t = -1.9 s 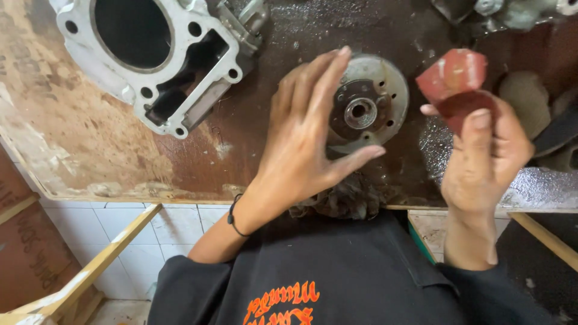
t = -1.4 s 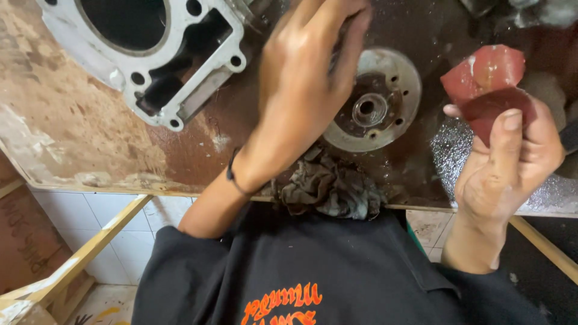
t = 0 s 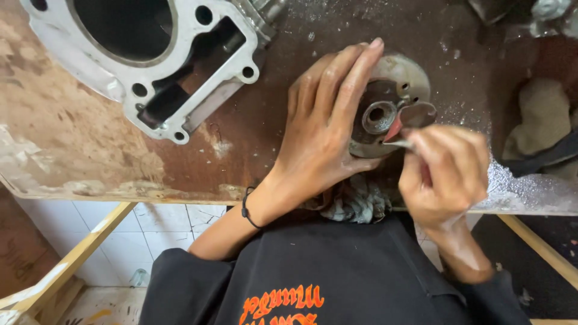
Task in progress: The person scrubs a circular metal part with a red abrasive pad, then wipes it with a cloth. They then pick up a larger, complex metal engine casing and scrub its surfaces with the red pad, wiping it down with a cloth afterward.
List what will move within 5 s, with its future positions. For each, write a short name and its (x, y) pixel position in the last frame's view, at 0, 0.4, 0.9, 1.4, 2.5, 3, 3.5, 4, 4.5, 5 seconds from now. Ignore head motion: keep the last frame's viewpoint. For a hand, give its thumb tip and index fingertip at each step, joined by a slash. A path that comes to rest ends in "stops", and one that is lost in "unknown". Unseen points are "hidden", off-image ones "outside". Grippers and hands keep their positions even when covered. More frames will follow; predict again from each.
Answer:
red abrasive pad: (408, 123) (417, 103) (397, 122) (396, 124) (407, 116) (405, 120) (409, 98) (509, 79) (427, 159) (434, 140)
left hand: (389, 145)/(368, 50) (384, 149)/(375, 54) (391, 144)/(372, 53) (395, 136)/(371, 50) (389, 148)/(377, 48) (390, 146)/(376, 46) (388, 145)/(374, 49) (380, 150)/(380, 45) (358, 167)/(434, 52) (365, 157)/(366, 45)
right hand: (420, 129)/(418, 123) (424, 128)/(421, 120) (414, 127)/(412, 120) (415, 132)/(413, 125) (422, 125)/(407, 108) (425, 140)/(404, 122) (423, 136)/(404, 114) (504, 104)/(507, 59) (481, 159)/(442, 153) (386, 151)/(445, 82)

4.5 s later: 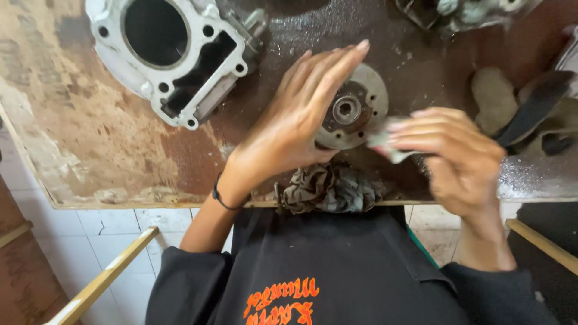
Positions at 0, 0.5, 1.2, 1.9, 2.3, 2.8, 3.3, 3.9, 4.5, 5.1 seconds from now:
red abrasive pad: (390, 141) (392, 124) (394, 99) (395, 107) (381, 102) (382, 103) (420, 86) hidden hidden hidden
round metal flywheel: (348, 107) (355, 109) (358, 111) (348, 110) (350, 117) (345, 120) (359, 55) (371, 64) (387, 30) outside
finned metal engine casing (cylinder head): (470, 13) (470, 13) (470, 13) (470, 13) (470, 13) (470, 13) (470, 13) (470, 13) outside outside
left hand: (338, 153)/(360, 49) (346, 150)/(324, 55) (337, 155)/(310, 62) (344, 151)/(321, 69) (340, 157)/(328, 66) (343, 163)/(332, 69) (354, 114)/(341, 13) (395, 85)/outside (414, 55)/outside outside
right hand: (430, 134)/(400, 134) (356, 136)/(394, 84) (341, 149)/(387, 60) (341, 143)/(384, 61) (331, 128)/(380, 82) (332, 116)/(375, 79) (372, 110)/(418, 28) (481, 15)/outside outside outside

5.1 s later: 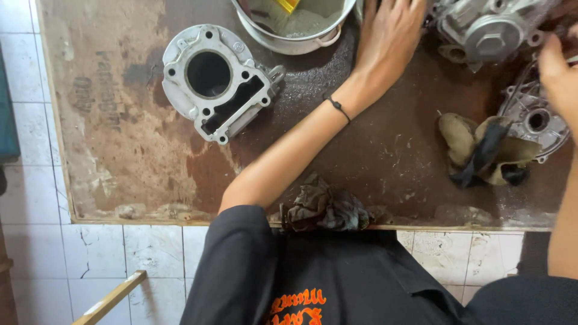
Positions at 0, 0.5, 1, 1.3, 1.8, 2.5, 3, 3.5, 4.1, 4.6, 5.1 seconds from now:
red abrasive pad: hidden hidden (510, 147) (414, 165) (353, 139) (351, 131) (336, 143) (343, 141) (348, 128) (352, 127) (346, 140)
round metal flywheel: (384, 11) (350, 29) stops
finned metal engine casing (cylinder head): (492, 25) (498, 36) (415, 123) (330, 149) (333, 158) (321, 152) (326, 159) (337, 155) stops
left hand: (417, 26)/outside (495, 61)/(466, 17) (403, 128)/(388, 128) (309, 124)/(306, 139) (317, 93)/(342, 111) (310, 119)/(325, 99) (312, 119)/(327, 134) (317, 122)/(320, 142) (315, 124)/(316, 146) stops
right hand: (549, 49)/(546, 50) (545, 48)/(524, 48) (473, 159)/(485, 126) (415, 164)/(418, 127) (340, 130)/(349, 116) (349, 165)/(335, 148) (349, 165)/(330, 151) (361, 157)/(337, 148) (361, 141)/(350, 132) (358, 135)/(346, 124) (346, 168)/(328, 152)

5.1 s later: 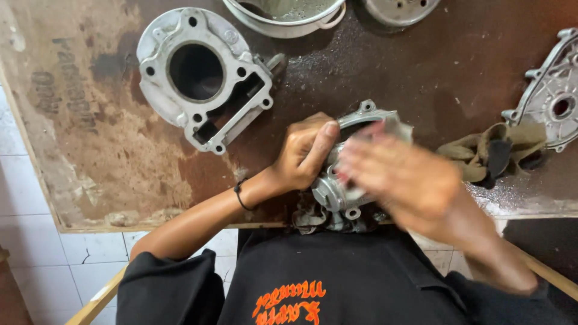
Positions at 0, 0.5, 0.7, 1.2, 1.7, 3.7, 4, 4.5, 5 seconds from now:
red abrasive pad: (372, 149) (388, 168) (380, 208) (379, 182) (409, 174) (403, 132) (407, 134) (399, 155) (334, 195)
finned metal engine casing (cylinder head): (361, 161) (362, 159) (366, 162) (380, 140) (395, 146) (359, 126) stops
left hand: (333, 129)/(327, 151) (337, 130)/(329, 151) (339, 130)/(330, 152) (345, 98)/(339, 126) (404, 117)/(377, 131) (348, 106)/(327, 133) stops
right hand: (369, 180)/(350, 164) (381, 199)/(375, 188) (384, 221)/(378, 211) (368, 193)/(384, 186) (395, 195)/(397, 177) (399, 164)/(387, 154) (394, 153)/(398, 144) (378, 162)/(388, 154) (346, 196)/(347, 190)

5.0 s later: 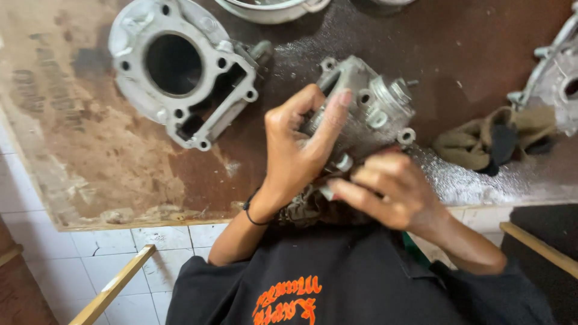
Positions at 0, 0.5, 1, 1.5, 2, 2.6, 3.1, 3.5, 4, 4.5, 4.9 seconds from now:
red abrasive pad: (332, 191) (419, 154) (431, 151) (375, 144) (377, 138) (370, 141) (463, 144) (387, 137) (379, 155) (368, 170) (369, 177)
right hand: (345, 192)/(345, 186) (397, 172)/(411, 183) (457, 168)/(453, 171) (339, 177)/(358, 168) (355, 163)/(387, 161) (347, 172)/(382, 177) (459, 133)/(454, 146) (359, 171)/(382, 146) (364, 180)/(364, 163) (360, 187)/(357, 171) (349, 191)/(356, 165)

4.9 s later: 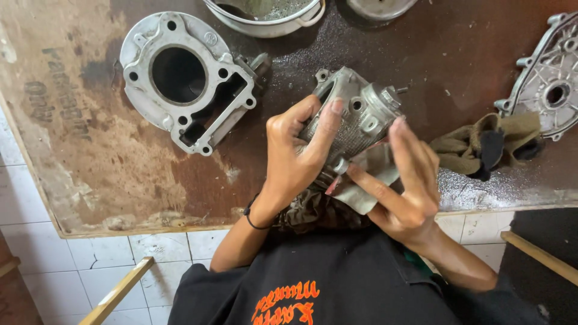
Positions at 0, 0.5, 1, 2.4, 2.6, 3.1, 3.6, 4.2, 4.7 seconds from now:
red abrasive pad: (366, 178) (407, 152) (408, 185) (422, 183) (384, 162) (392, 150) (401, 154) (385, 162) (375, 158)
left hand: (337, 104)/(321, 130) (336, 106)/(321, 132) (398, 175)/(389, 119) (379, 189)/(392, 151) (377, 204)/(374, 105) (354, 191)/(311, 103) (352, 192)/(339, 102) (371, 184)/(380, 176) (352, 190)/(322, 106)
right hand: (347, 192)/(353, 167) (392, 166)/(395, 155) (392, 193)/(406, 193) (409, 168)/(421, 161) (395, 156)/(398, 152) (387, 151)/(387, 152) (400, 141)/(402, 137) (389, 166)/(395, 163) (375, 162)/(371, 155)

